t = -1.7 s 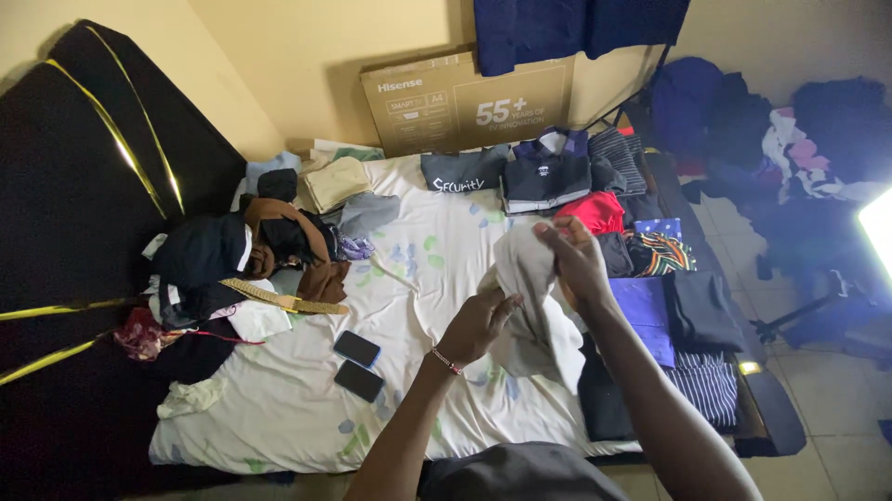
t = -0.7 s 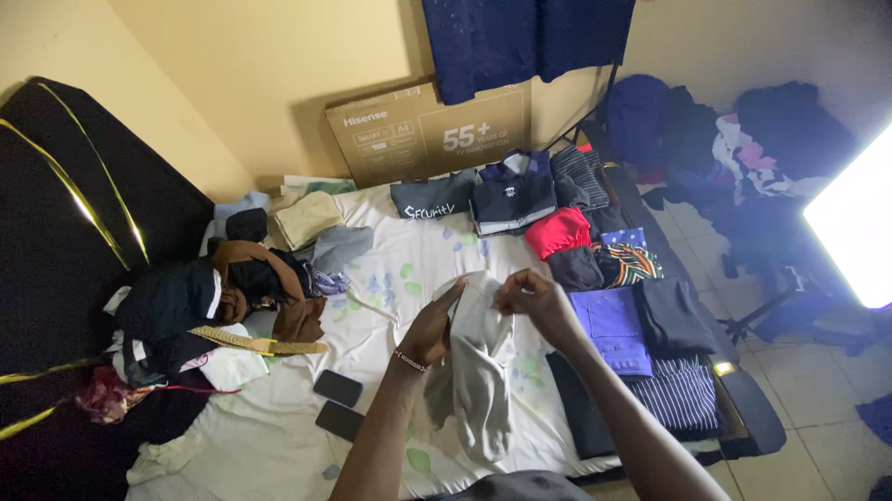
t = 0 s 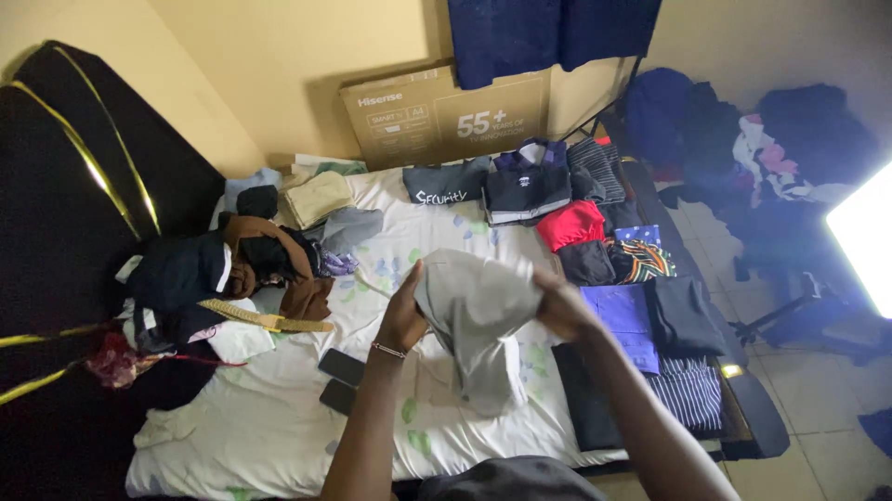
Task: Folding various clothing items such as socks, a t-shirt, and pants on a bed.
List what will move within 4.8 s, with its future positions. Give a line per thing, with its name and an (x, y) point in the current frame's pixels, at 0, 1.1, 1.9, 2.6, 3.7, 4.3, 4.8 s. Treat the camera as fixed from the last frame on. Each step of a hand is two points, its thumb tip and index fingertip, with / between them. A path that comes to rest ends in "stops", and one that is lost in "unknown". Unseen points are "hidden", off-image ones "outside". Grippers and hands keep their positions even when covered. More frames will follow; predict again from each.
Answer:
white t-shirt: (478, 317) (501, 312) (500, 286) (453, 335) (437, 381) (422, 402) (446, 367)
left hand: (419, 263)/(446, 259) (483, 289)/(483, 280) (392, 285)/(378, 263) (336, 297)/(334, 281) (272, 364)/(274, 355) (283, 364)/(277, 381) (356, 300)/(348, 313)
right hand: (534, 272)/(513, 275) (501, 258)/(504, 248) (565, 219)/(564, 215) (558, 286)/(562, 268) (598, 351)/(596, 343) (545, 361)/(544, 368) (531, 296)/(536, 291)

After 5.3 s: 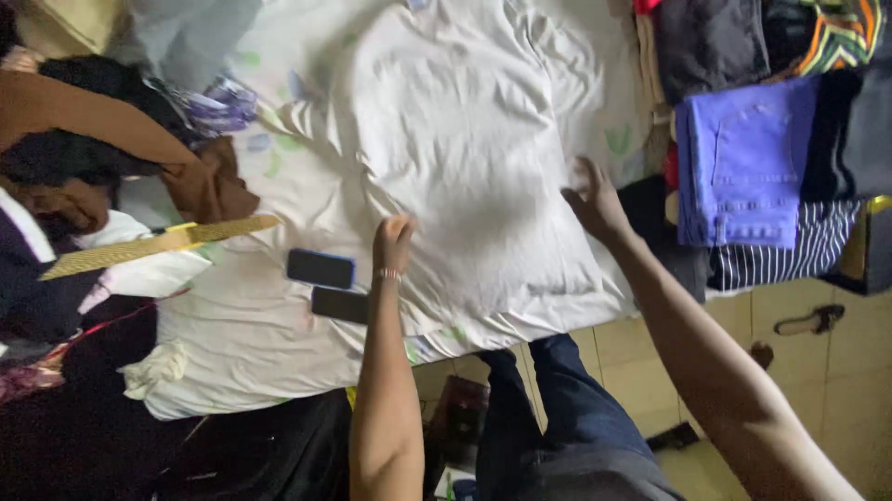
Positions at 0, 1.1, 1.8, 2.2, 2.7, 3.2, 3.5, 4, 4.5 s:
white t-shirt: (467, 160) (504, 288) (484, 174) (516, 157) (591, 169) (490, 233) (494, 257) (509, 318) (500, 347)
left hand: (412, 223)/(404, 221) outside/(103, 453) (189, 225)/(222, 225) (328, 240)/(331, 235) (432, 344)/(413, 308) (273, 307)/(298, 262) (325, 336)/(307, 293) (349, 444)/(332, 375) (280, 422)/(261, 397)
right hand: (563, 190)/(578, 156) outside outside outside outside (737, 238)/(792, 126) (775, 240)/(818, 160) (822, 325)/outside (849, 402)/(863, 331)

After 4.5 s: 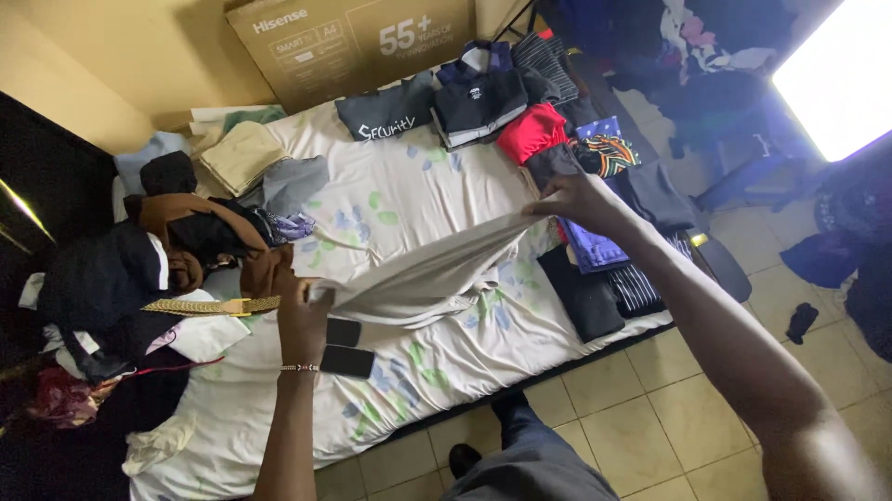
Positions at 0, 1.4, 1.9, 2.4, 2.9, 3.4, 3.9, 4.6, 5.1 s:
white t-shirt: (435, 276) (390, 106) (413, 201) (423, 268) (416, 268) (447, 254) (435, 247) (455, 241) (463, 237)
left hand: (326, 288)/(317, 281) (192, 97)/(194, 94) (304, 278)/(309, 270) (386, 403)/(384, 408) (423, 322)/(419, 328) (471, 183)/(464, 180) (455, 203)/(455, 181) (470, 168)/(462, 173) (440, 180)/(442, 181)
right hand: (531, 212)/(544, 207) (537, 19)/(539, 31) (527, 178)/(525, 181) (515, 322)/(525, 327) (495, 264)/(491, 270) (462, 217)/(461, 207) (463, 217)/(464, 204) (505, 204)/(506, 209) (493, 195)/(500, 199)

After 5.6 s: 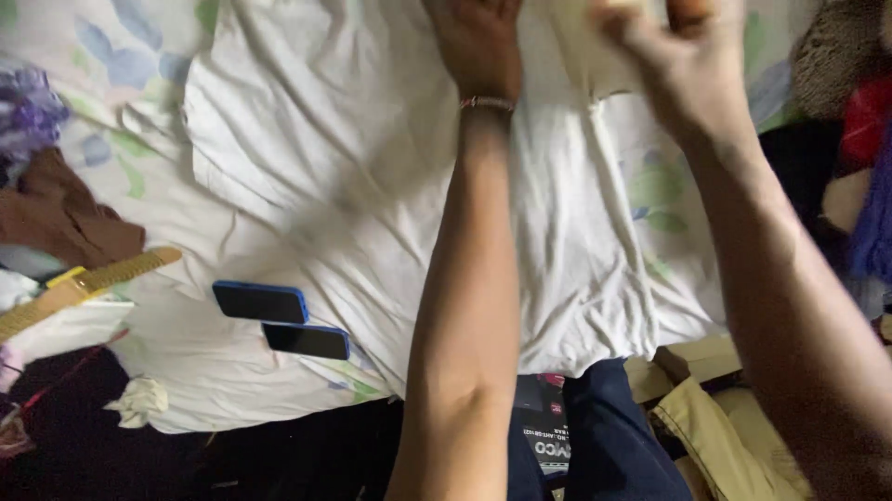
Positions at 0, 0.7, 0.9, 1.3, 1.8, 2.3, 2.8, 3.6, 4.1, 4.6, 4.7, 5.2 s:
white t-shirt: (411, 160) (465, 205) (451, 197) (444, 161) (451, 143) (440, 148) (460, 147) (460, 171) (476, 141) (484, 152) (484, 152) (462, 164)
right hand: (619, 23)/(627, 36) (412, 97)/(397, 84) (362, 81)/(359, 78) (384, 57)/(379, 52) (382, 70)/(380, 66) (326, 38)/(313, 30) (320, 36)/(323, 39) unknown

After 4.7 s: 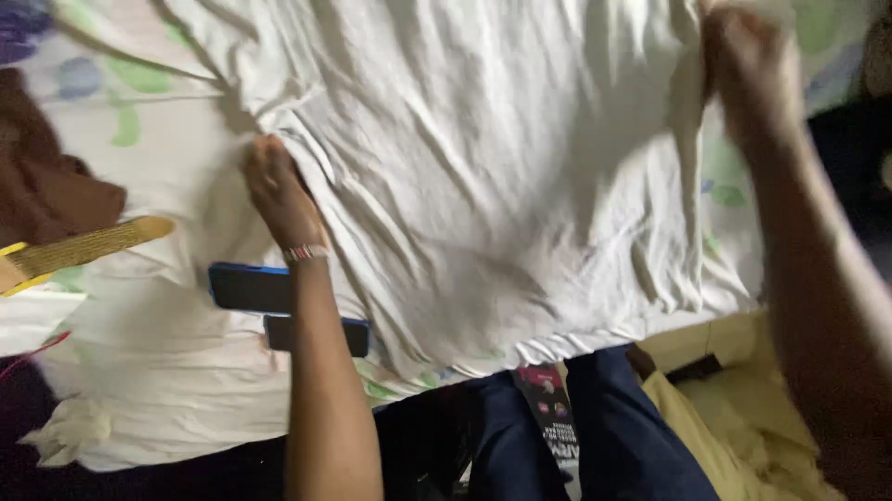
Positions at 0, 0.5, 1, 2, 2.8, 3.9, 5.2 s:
white t-shirt: (502, 146) (466, 157) (509, 154) (477, 146) (508, 170) (449, 175) (549, 210)
left hand: (285, 145)/(268, 143) (382, 306)/(379, 315) (364, 297)/(354, 301) outside (427, 321)/(407, 312) (187, 78)/(236, 103) (214, 72)/(236, 65)
right hand: (712, 31)/(706, 62) (648, 250)/(651, 249) (580, 297)/(578, 262) (386, 292)/(402, 292) (434, 190)/(423, 195) outside (457, 319)/(474, 322)

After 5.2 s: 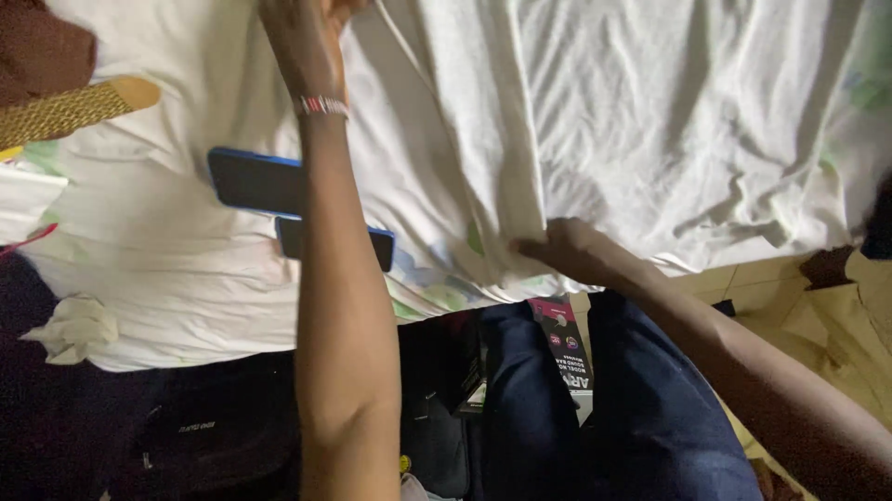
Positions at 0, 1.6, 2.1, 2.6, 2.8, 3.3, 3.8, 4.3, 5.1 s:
white t-shirt: (627, 118) (487, 129) (490, 134) (479, 127) (478, 163) (477, 144) (485, 172) (462, 249) (415, 184)
left hand: outside outside (498, 35)/(497, 42) (579, 232)/(573, 234) (549, 256)/(539, 261) (496, 281)/(473, 262) (442, 256)/(448, 241) (444, 419)/(442, 404) (305, 108)/(305, 100)
right hand: (516, 243)/(528, 250) (593, 268)/(592, 237) (541, 308)/(524, 260) (583, 270)/(573, 255) (590, 231)/(585, 218) (554, 293)/(546, 258) (571, 255)/(547, 240) (576, 391)/(555, 374) (489, 120)/(489, 93)

